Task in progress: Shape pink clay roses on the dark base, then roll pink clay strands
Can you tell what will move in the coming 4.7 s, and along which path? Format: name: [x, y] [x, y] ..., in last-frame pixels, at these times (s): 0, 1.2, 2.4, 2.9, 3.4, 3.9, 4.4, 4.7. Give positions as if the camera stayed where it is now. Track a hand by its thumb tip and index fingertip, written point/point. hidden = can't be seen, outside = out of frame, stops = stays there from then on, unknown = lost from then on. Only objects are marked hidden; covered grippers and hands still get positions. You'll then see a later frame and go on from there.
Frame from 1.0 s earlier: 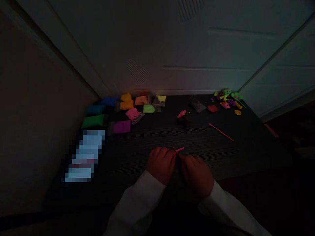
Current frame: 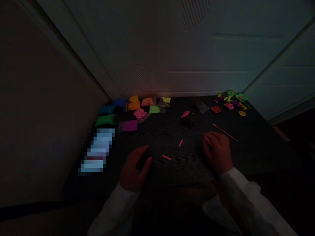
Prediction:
pink plastic clay knife: [207, 140] [212, 145] stops
left hand: [151, 159]/[148, 145] [161, 160]/[164, 152] [167, 133]/[169, 130] [159, 123]/[159, 122] stops
right hand: [205, 142]/[204, 135] [221, 125]/[214, 118] [173, 135]/[174, 134] [158, 145]/[162, 146] [156, 144]/[160, 145] [154, 144]/[158, 142] [157, 150]/[152, 141] [155, 175]/[147, 154]

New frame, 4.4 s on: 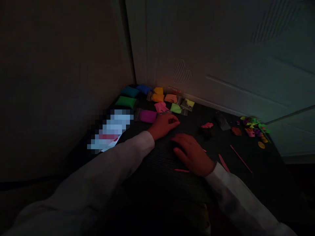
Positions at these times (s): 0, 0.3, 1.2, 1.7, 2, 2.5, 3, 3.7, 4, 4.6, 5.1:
long pink clay strand: [182, 170] [181, 168] [178, 160] [178, 153] hidden hidden hidden hidden hidden hidden hidden
left hand: [180, 123]/[179, 123] [180, 123]/[179, 123] [180, 123]/[179, 123] [180, 122]/[179, 122] [179, 118]/[178, 119] [179, 117]/[178, 117] [178, 117]/[177, 117] [178, 116]/[177, 116] stops
right hand: [175, 153]/[171, 142] [165, 178]/[161, 152] [180, 162]/[182, 159] [179, 154]/[181, 150] [160, 165]/[162, 140] [163, 157]/[167, 134] [162, 158]/[165, 134] [164, 155]/[167, 132] [157, 169]/[156, 142] [166, 152]/[170, 129] [164, 153]/[168, 130]

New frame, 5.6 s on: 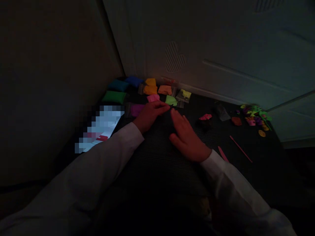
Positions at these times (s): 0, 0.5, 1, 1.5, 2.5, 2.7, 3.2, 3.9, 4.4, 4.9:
short pink clay piece: [201, 142] [201, 142] [201, 142] [201, 142] [201, 142] [201, 142] [201, 142] [201, 142] [201, 142] [193, 131]
right hand: [169, 136]/[171, 113] [147, 158]/[149, 131] [177, 136]/[176, 114] [159, 157]/[160, 131] [154, 165]/[155, 136] [158, 155]/[160, 130] [178, 134]/[177, 131] [185, 152]/[188, 149] [210, 141]/[209, 135] [197, 132]/[196, 131]

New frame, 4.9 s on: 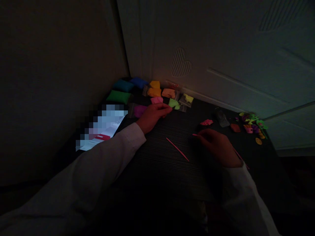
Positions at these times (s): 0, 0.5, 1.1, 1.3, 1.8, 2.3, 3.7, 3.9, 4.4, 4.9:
short pink clay piece: [196, 135] [181, 127] [180, 130] stops
right hand: [199, 136]/[198, 135] [185, 130]/[184, 126] [187, 158]/[186, 156] [188, 159]/[186, 158] [174, 157]/[173, 139] [159, 163]/[158, 137] [155, 171]/[154, 141] unknown

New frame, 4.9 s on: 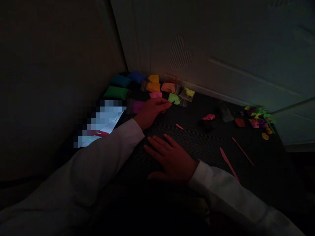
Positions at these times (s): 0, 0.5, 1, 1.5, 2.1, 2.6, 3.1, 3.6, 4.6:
long pink clay strand: hidden hidden hidden [169, 144] [171, 147] [174, 149] [162, 142] hidden hidden
right hand: [151, 178]/[147, 147] [151, 179]/[146, 148] [157, 167]/[156, 135] [171, 166]/[169, 135] [159, 178]/[155, 146] [178, 153]/[176, 125] [166, 164]/[161, 140] unknown

